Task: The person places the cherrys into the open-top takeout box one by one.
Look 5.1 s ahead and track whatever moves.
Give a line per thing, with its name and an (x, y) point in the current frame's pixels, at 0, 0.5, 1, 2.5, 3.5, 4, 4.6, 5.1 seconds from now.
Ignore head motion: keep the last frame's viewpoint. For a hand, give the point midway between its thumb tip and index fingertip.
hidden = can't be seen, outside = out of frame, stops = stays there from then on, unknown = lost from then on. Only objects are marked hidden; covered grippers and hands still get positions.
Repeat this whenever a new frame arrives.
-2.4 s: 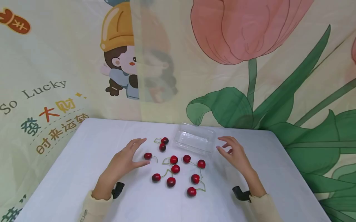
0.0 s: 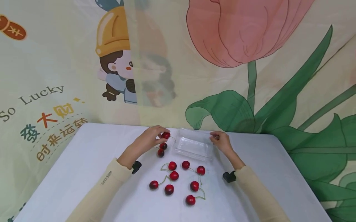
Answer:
single red cherry: (166, 135) (181, 135) (184, 139) (185, 141) stops
left hand: (166, 139) (181, 138) (185, 142) (186, 142) (164, 145) (163, 151) (163, 154) (162, 154)

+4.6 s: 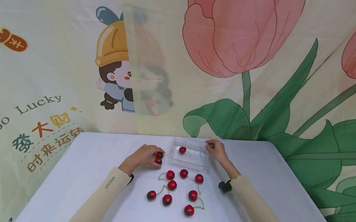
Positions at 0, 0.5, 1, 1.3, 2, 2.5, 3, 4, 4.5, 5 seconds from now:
pair of red cherries: (159, 158) (157, 158) (158, 147) (165, 144) (188, 151) (189, 155) stops
left hand: (161, 162) (159, 162) (160, 150) (167, 147) (190, 154) (192, 158) (191, 160) (192, 159) (185, 158) (168, 173)

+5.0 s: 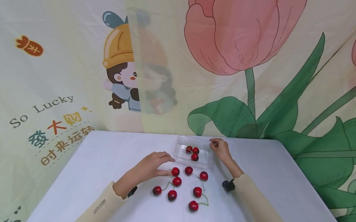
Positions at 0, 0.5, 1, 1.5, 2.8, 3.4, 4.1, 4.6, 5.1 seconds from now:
pair of red cherries: (165, 193) (165, 193) (164, 192) (161, 190) (172, 157) (185, 149) (188, 153) (193, 155) (193, 157)
left hand: (172, 170) (160, 188) (157, 194) (155, 190) (166, 158) (180, 149) (183, 152) (185, 156) (186, 156)

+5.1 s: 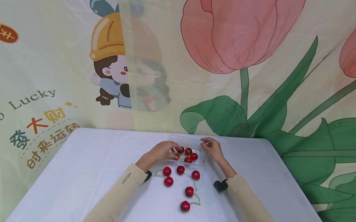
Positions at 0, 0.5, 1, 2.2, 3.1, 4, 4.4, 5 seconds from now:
pair of red cherries: (167, 176) (167, 176) (167, 176) (168, 177) (166, 176) (173, 164) (178, 151) (182, 151)
left hand: (179, 156) (174, 152) (165, 157) (169, 181) (167, 183) (175, 171) (179, 156) (183, 155)

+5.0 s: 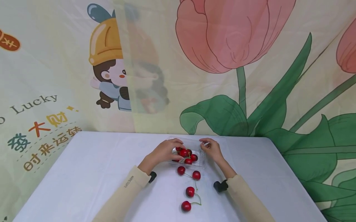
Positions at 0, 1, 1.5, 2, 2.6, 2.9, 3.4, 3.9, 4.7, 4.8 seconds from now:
pair of red cherries: (188, 199) (188, 199) (188, 199) (188, 199) (188, 198) (189, 198) (188, 196) (184, 185) (182, 155) (182, 154)
left hand: (183, 155) (183, 159) (181, 161) (188, 185) (188, 208) (187, 208) (186, 207) (183, 194) (182, 162) (182, 160)

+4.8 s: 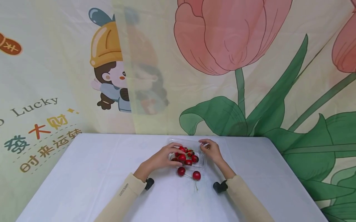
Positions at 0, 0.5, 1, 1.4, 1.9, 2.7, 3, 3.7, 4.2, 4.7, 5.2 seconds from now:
left hand: (182, 160) (184, 158) (185, 160) (185, 160) (184, 158) (181, 160) (180, 172) (179, 175) (180, 176) (181, 178) (181, 171)

